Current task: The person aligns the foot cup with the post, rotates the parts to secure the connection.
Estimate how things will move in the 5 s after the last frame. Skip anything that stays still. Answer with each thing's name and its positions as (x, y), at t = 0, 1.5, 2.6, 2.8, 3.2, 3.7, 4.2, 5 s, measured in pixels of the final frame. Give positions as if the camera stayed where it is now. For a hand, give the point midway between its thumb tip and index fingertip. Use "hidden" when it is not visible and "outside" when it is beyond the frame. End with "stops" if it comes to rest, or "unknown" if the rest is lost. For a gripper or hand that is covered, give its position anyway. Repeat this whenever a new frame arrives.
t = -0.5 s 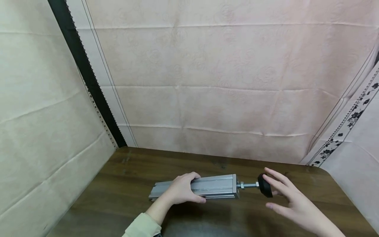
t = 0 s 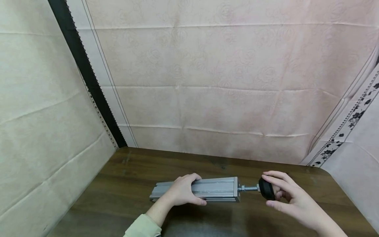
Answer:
right hand: (264, 190) (266, 189) (260, 182) (260, 178) (261, 175) (261, 181) (264, 183) (264, 189)

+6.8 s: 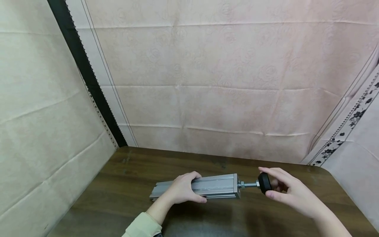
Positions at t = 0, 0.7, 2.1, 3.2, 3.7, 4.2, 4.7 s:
right hand: (262, 181) (266, 185) (262, 179) (263, 183) (267, 191) (265, 188) (263, 183)

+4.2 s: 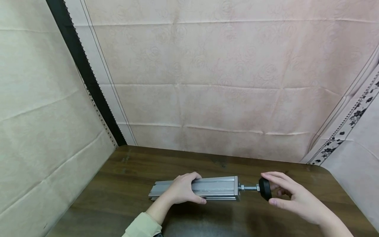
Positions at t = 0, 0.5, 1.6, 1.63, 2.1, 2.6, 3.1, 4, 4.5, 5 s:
right hand: (266, 187) (263, 182) (262, 188) (262, 188) (261, 183) (260, 178) (267, 186) (263, 184) (262, 181) (265, 192)

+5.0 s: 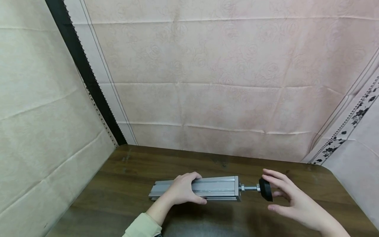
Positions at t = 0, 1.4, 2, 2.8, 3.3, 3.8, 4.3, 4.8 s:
right hand: (266, 192) (264, 192) (262, 184) (263, 190) (261, 186) (263, 182) (265, 192) (262, 186)

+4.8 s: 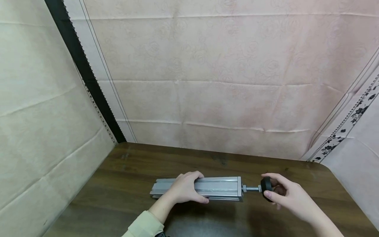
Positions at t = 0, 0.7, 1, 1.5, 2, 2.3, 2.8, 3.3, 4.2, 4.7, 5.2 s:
right hand: (262, 184) (264, 189) (262, 188) (260, 183) (265, 191) (261, 189) (262, 185) (267, 188) (262, 175) (263, 183) (263, 188)

